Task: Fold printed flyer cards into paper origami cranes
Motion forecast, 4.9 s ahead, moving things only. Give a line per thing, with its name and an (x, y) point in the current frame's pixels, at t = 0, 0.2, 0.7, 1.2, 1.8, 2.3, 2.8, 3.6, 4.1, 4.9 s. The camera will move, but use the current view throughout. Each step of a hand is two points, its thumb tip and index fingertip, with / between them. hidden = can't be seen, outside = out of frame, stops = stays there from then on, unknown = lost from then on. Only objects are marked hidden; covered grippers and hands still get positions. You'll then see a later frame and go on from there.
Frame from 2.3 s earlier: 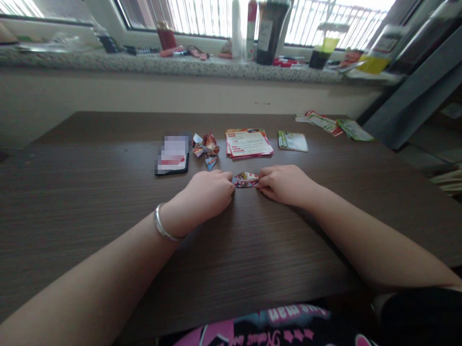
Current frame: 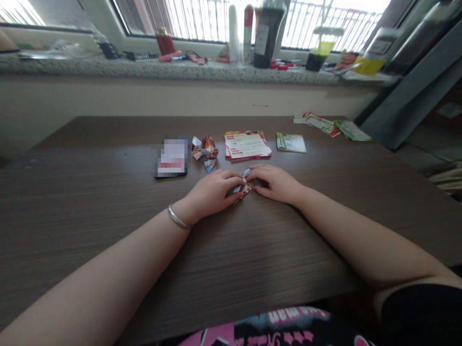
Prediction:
left hand: (243, 193)/(246, 188) (243, 195)/(244, 187) (240, 189)/(237, 190) (238, 189)/(236, 191) (240, 190)/(234, 192) (240, 190)/(238, 189) (239, 192)/(245, 188) stops
right hand: (254, 188)/(246, 183) (251, 190)/(247, 185) (249, 192)/(248, 191) (247, 191)/(251, 192) (251, 187)/(250, 188) (252, 184)/(255, 187) (252, 182)/(259, 186) (252, 182)/(257, 185) (252, 182)/(258, 185) (258, 187)/(257, 189)

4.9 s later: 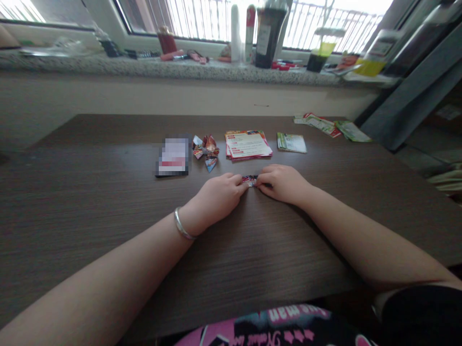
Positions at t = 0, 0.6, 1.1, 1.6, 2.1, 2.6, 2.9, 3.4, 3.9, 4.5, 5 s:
partly folded printed flyer: (250, 182) (250, 181) (249, 181) (249, 181) (249, 181) (249, 183) (247, 184) (246, 185) (247, 185) (247, 191) (247, 190)
left hand: (241, 192)/(248, 187) (241, 192)/(247, 188) (239, 191)/(244, 189) (232, 193)/(240, 191) (238, 192)/(237, 192) (240, 192)/(242, 189) stops

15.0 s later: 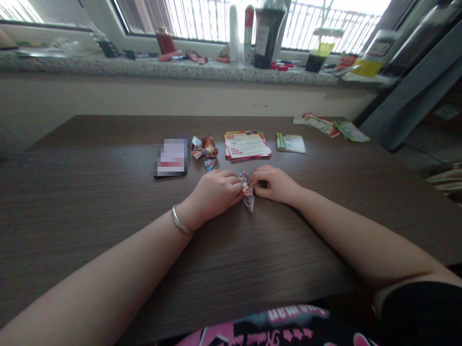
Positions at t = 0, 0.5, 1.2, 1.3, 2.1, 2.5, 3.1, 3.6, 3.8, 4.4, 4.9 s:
left hand: (247, 193)/(240, 192) (241, 192)/(238, 191) (240, 190)/(236, 189) (239, 190)/(236, 189) (241, 186)/(238, 189) stops
right hand: (253, 188)/(251, 189) (252, 192)/(249, 190) (252, 190)/(249, 189) (251, 191)/(249, 190) (249, 187)/(249, 189) (248, 188)/(250, 190) (245, 183)/(249, 187) (246, 182)/(252, 186) (246, 181)/(252, 184) (246, 182)/(246, 179) (245, 184)/(245, 180)

